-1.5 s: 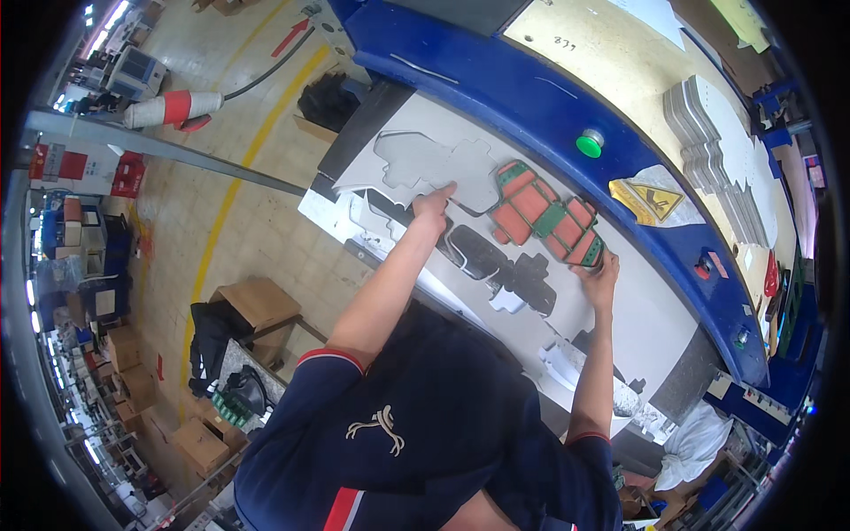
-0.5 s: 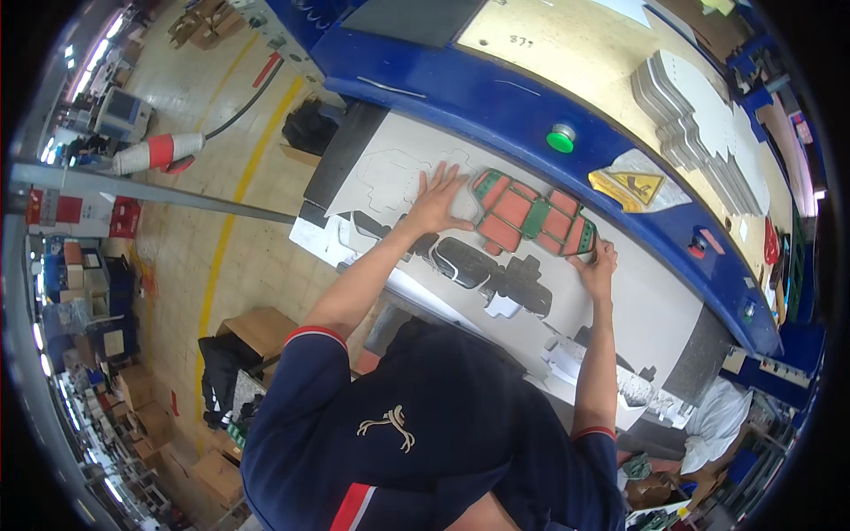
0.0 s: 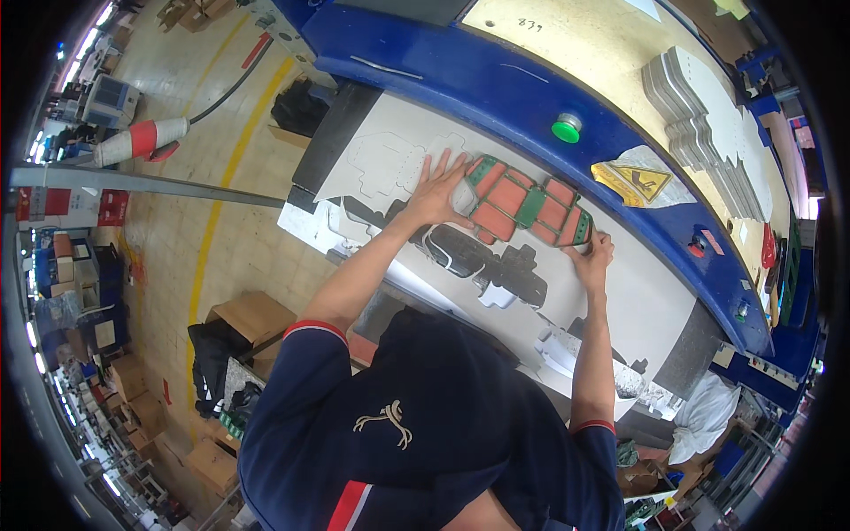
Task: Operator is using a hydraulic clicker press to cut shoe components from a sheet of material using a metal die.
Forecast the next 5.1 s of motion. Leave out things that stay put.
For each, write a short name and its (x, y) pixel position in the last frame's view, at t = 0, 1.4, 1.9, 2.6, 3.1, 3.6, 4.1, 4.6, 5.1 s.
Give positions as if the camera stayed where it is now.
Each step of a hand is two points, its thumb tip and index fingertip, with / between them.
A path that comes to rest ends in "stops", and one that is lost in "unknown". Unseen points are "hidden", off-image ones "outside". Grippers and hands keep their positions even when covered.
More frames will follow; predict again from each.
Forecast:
green and red cutting die: (527, 206) (537, 187) (537, 187) (537, 187) (537, 187) (517, 190) (616, 292) (608, 294) (613, 300)
sliding press table with grey sheet: (498, 259) (523, 230) (524, 216) (527, 214) (527, 283) stops
left hand: (469, 227)/(472, 159) (483, 246)/(475, 244) (497, 250)/(485, 236) (493, 254)/(483, 235) (448, 198)/(448, 201) (473, 160)/(479, 140) (471, 150)/(479, 139) (522, 283)/(542, 241) (524, 278)/(541, 242)
right hand: (565, 250)/(585, 224) (550, 143)/(543, 158) (509, 283)/(522, 259) (505, 283)/(523, 260) (501, 269)/(503, 265) (478, 213)/(505, 176) (672, 327)/(661, 318) (615, 322)/(599, 344) (598, 333)/(618, 314)

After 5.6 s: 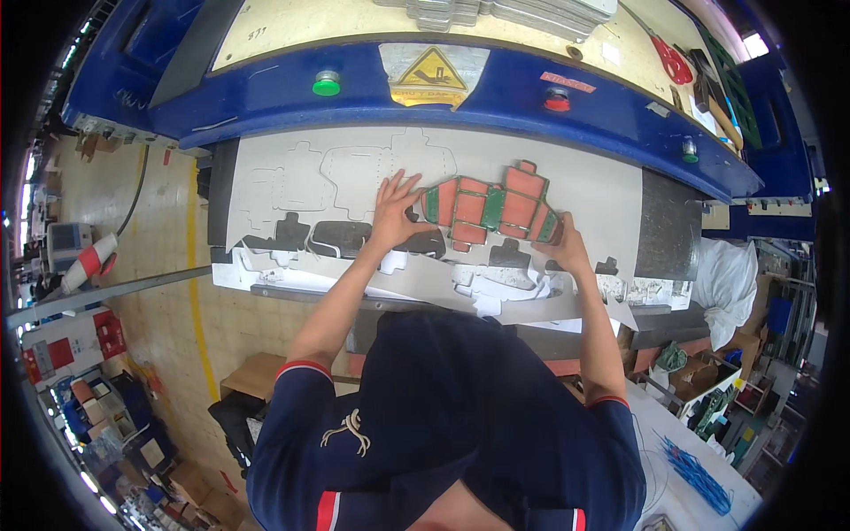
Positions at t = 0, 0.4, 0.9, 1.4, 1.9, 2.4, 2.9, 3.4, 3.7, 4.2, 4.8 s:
green and red cutting die: (491, 207) (492, 208) (490, 200) (498, 153) (498, 153) (498, 153) (498, 153) (498, 153) (495, 191) (586, 204) (595, 220)
sliding press table with grey sheet: (458, 232) (458, 232) (458, 232) (452, 192) (459, 155) (464, 149) (461, 150) (455, 205) (458, 234) stops
left hand: (432, 227)/(427, 190) (437, 231)/(430, 195) (427, 226)/(419, 185) (419, 245)/(414, 232) (430, 200)/(420, 188) (427, 202)/(420, 181) (420, 205)/(418, 184) (394, 234)/(396, 229) (418, 166)/(413, 142) (421, 172)/(413, 151) (451, 240)/(424, 225)
right hand: (536, 245)/(555, 218) (540, 248)/(559, 223) (543, 246)/(560, 211) (709, 177)/(702, 175) (678, 171)/(669, 167) (511, 212)/(520, 188) (509, 211)/(520, 189) (501, 246)/(511, 230) (444, 210)/(456, 164) (589, 215)/(615, 167) (646, 228)/(618, 244)

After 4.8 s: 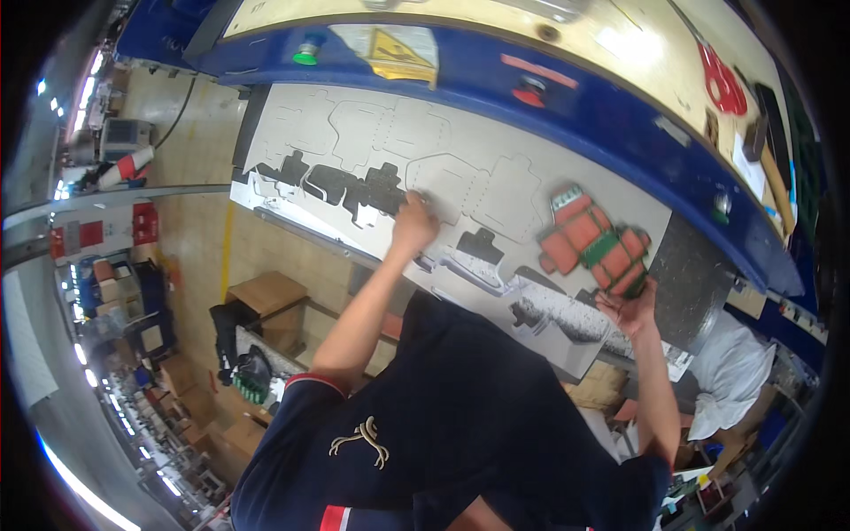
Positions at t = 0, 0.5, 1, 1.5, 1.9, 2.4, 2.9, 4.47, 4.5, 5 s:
green and red cutting die: (595, 244) (593, 235) (596, 230) (595, 233) (594, 237) (593, 238) (594, 235) (610, 199) stops
red-handled scissors: (719, 77) (719, 77) (719, 77) (719, 77) (719, 77) hidden hidden (712, 437) (706, 445) (712, 430)
left hand: (432, 218)/(411, 196) (426, 222)/(408, 180) (538, 248)/(541, 179) (535, 249)/(537, 188) (533, 249)/(539, 190) (531, 251)/(536, 192) (532, 248)/(539, 188) (479, 245)/(471, 241) (480, 246)/(471, 241) (471, 252)/(469, 249)
right hand: (651, 275)/(615, 279) (625, 279)/(613, 300) (631, 270)/(641, 258) (627, 273)/(638, 259) (625, 276)/(635, 268) (623, 279)/(635, 266) (628, 278)/(638, 267) (712, 437)/(718, 434) (707, 444)/(710, 444) (709, 438)/(712, 435)

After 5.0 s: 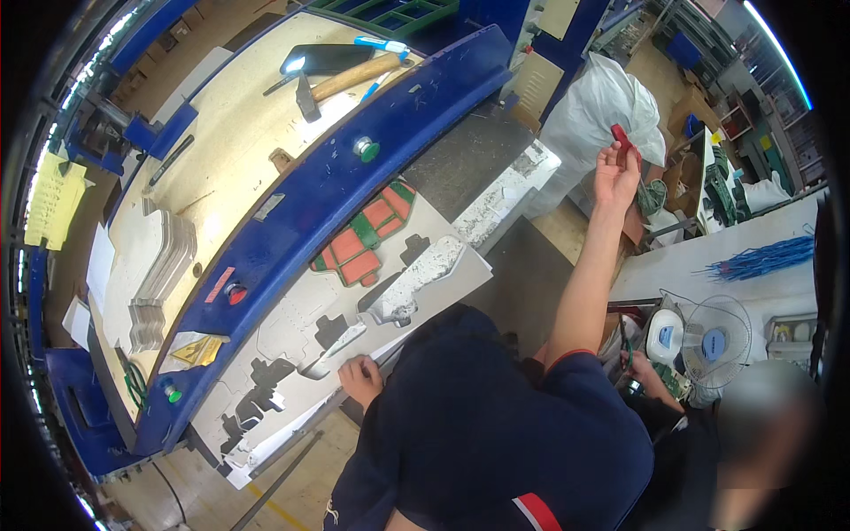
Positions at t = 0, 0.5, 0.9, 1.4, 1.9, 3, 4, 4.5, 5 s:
sliding press table with grey sheet: (365, 289) (365, 289) (365, 289) (365, 289) (365, 289) (341, 308) (324, 298) (316, 282) (318, 284)
red-handled scissors: (624, 143) (600, 169) (543, 312) (512, 452) (543, 501) hidden hidden hidden hidden
left hand: (367, 360)/(363, 360) (367, 356)/(363, 357) (371, 364)/(357, 356) (362, 357)/(341, 346) (322, 343)/(308, 323) (374, 355)/(364, 345) (344, 324)/(329, 323) (330, 315)/(313, 311) (328, 319)/(310, 310)
right hand: (632, 149)/(630, 143) (615, 162)/(598, 162) (554, 300)/(543, 299) (528, 438)/(521, 440) (534, 478)/(532, 485) (542, 226)/(538, 229) (372, 141)/(370, 149) (405, 190)/(411, 184) (435, 175)/(444, 174)

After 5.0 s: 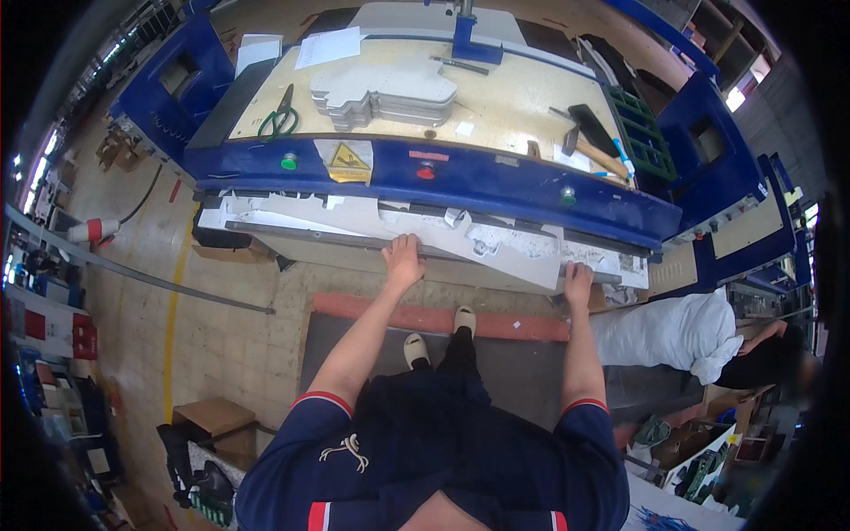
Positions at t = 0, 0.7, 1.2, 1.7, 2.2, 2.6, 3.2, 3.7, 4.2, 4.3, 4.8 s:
green and red cutting die: (500, 235) (500, 235) (501, 264) (590, 293) (592, 301) (583, 306) stops
sliding press table with grey sheet: (422, 239) (416, 283) (408, 308) stops
grey cut-out pieces: hidden hidden hidden (495, 277) (495, 277) (491, 277) (495, 271) (504, 276) (559, 242) (531, 239) (410, 272)
left hand: (419, 260)/(418, 242) (406, 302)/(408, 287) (448, 238)/(451, 223) (448, 242)/(449, 235) (460, 305)/(459, 308) (464, 292)/(466, 298) (468, 288)/(473, 282) (462, 288)/(471, 282) (474, 292)/(457, 284) (462, 275)/(443, 264) (410, 283)/(411, 290)
right hand: (569, 263)/(573, 268) (565, 301)/(570, 304) (460, 269)/(476, 234) (594, 282)/(610, 272) (575, 317)/(573, 285) (550, 317)/(548, 296) (533, 275)/(534, 268) (517, 303)/(499, 307) (578, 248)/(574, 242) (555, 237)/(548, 236) (453, 246)/(462, 254)

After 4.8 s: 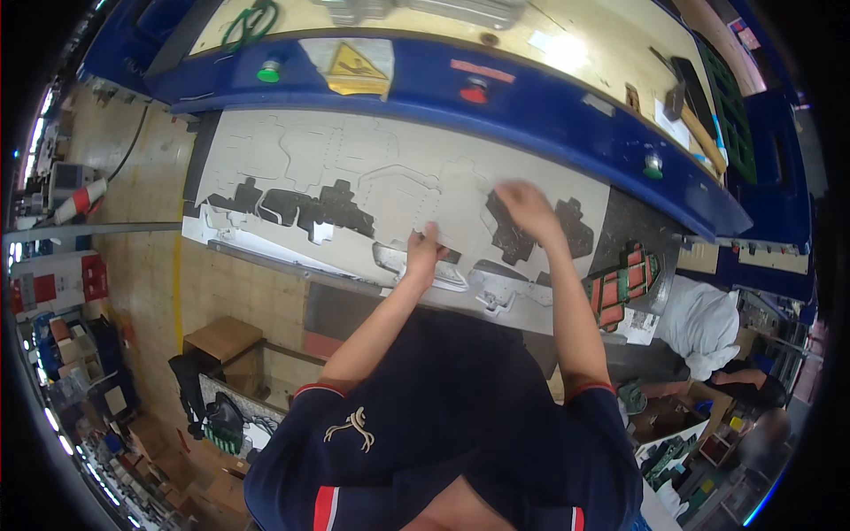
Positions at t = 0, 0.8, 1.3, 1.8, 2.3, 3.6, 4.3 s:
grey cut-out pieces: (432, 210) (428, 207) (421, 204) (350, 264) (300, 181) (353, 165) (253, 147)
left hand: (431, 225)/(432, 229) (437, 218)/(440, 213) (427, 217)/(438, 210) (379, 244)/(374, 214) (309, 174)/(306, 174) (361, 140)/(360, 126) (258, 155)/(269, 164)
right hand: (490, 192)/(499, 199) (488, 200)/(493, 195) (449, 211)/(451, 192) (413, 277)/(405, 251) (406, 186)/(401, 186) (399, 179)/(397, 175) (349, 179)/(368, 159)

